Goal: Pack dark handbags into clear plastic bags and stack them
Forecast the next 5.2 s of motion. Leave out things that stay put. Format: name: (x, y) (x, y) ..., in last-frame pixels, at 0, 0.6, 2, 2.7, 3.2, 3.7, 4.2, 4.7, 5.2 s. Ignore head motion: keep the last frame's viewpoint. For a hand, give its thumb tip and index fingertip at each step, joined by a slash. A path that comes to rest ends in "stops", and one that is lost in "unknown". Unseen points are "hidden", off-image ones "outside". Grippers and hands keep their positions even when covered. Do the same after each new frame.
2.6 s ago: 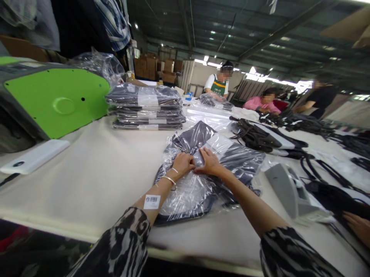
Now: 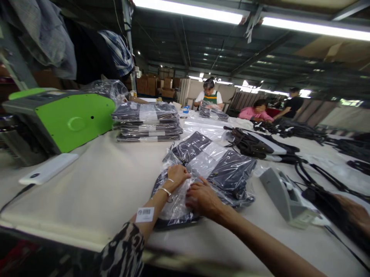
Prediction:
left hand: (189, 175)/(187, 177) (189, 174)/(186, 177) (187, 168)/(186, 169) stops
right hand: (187, 201)/(187, 199) (199, 170)/(203, 155) (299, 196)/(303, 201) (309, 218)/(318, 223) (207, 184)/(209, 187) (193, 174)/(196, 174) (193, 177)/(193, 172) (193, 170)/(197, 170) (195, 175)/(191, 169)

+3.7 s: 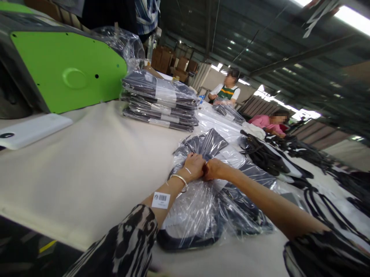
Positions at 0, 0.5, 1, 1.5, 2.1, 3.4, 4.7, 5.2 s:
left hand: (202, 170)/(203, 169) (203, 169)/(202, 166) (203, 173)/(201, 169) (202, 173)/(201, 170) (203, 173)/(201, 169) (202, 173)/(201, 169) (197, 166)/(195, 165) (205, 185)/(198, 184)
right hand: (206, 178)/(209, 179) (205, 181)/(205, 175) (209, 175)/(212, 175) (215, 184)/(209, 174) (214, 192)/(209, 184) (212, 171)/(220, 158) unknown

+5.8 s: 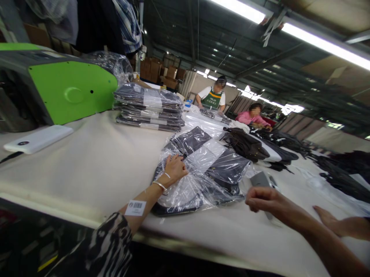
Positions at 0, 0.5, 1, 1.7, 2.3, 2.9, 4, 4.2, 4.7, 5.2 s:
dark handbag in clear plastic bag: (199, 169) (197, 173) (199, 172) (200, 170) (203, 168) (198, 172) (182, 175) (182, 175) (179, 175) (182, 173)
left hand: (185, 172)/(184, 172) (187, 172)/(186, 172) (187, 172)/(186, 171) (187, 173)/(186, 172) (180, 173)/(181, 171) (220, 195)/(218, 196) (221, 224)/(225, 210) (220, 217)/(224, 211) (219, 219)/(224, 211) (215, 211)/(226, 200)
right hand: (248, 202)/(249, 208) (192, 168)/(193, 168) (186, 169)/(185, 163) (181, 152)/(184, 143) (191, 157)/(194, 148) (252, 171)/(250, 166) (222, 210)/(224, 213) (223, 213)/(225, 214) (228, 218)/(228, 209) (235, 202)/(228, 200)

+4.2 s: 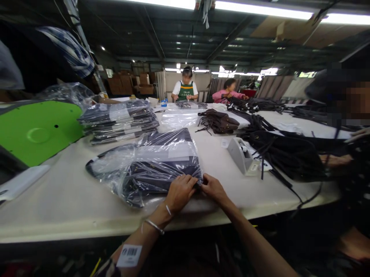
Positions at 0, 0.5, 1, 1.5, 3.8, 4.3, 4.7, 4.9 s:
dark handbag in clear plastic bag: (156, 168) (153, 169) (150, 166) (150, 166) (150, 164) (148, 165) stops
left hand: (195, 188)/(197, 182) (195, 190)/(198, 183) (185, 184)/(190, 172) (189, 183)/(191, 181) (181, 182)/(189, 183) (190, 183)/(189, 187) (190, 182)/(192, 182) (191, 184)/(193, 183)
right hand: (199, 184)/(201, 185) (197, 185)/(202, 180) (196, 171)/(196, 172) (191, 177)/(195, 174) unknown

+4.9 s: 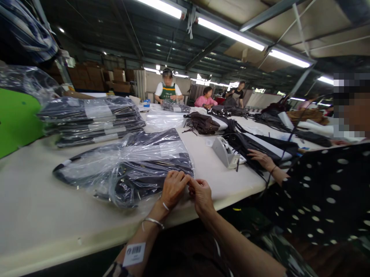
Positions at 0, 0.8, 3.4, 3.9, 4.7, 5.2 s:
dark handbag in clear plastic bag: (142, 165) (144, 165) (164, 162) (165, 161) (164, 156) (161, 156)
left hand: (188, 180)/(189, 179) (184, 173)/(188, 171) unknown
right hand: (190, 177)/(196, 181) (190, 176)/(195, 171) (174, 174)/(171, 179) (169, 195)/(169, 195) (161, 183)/(158, 181) (156, 192)/(161, 184)

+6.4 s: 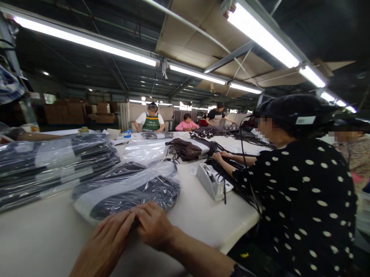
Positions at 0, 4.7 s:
dark handbag in clear plastic bag: (130, 195) (130, 208)
left hand: (123, 233)/(134, 217) (125, 259)/(134, 247)

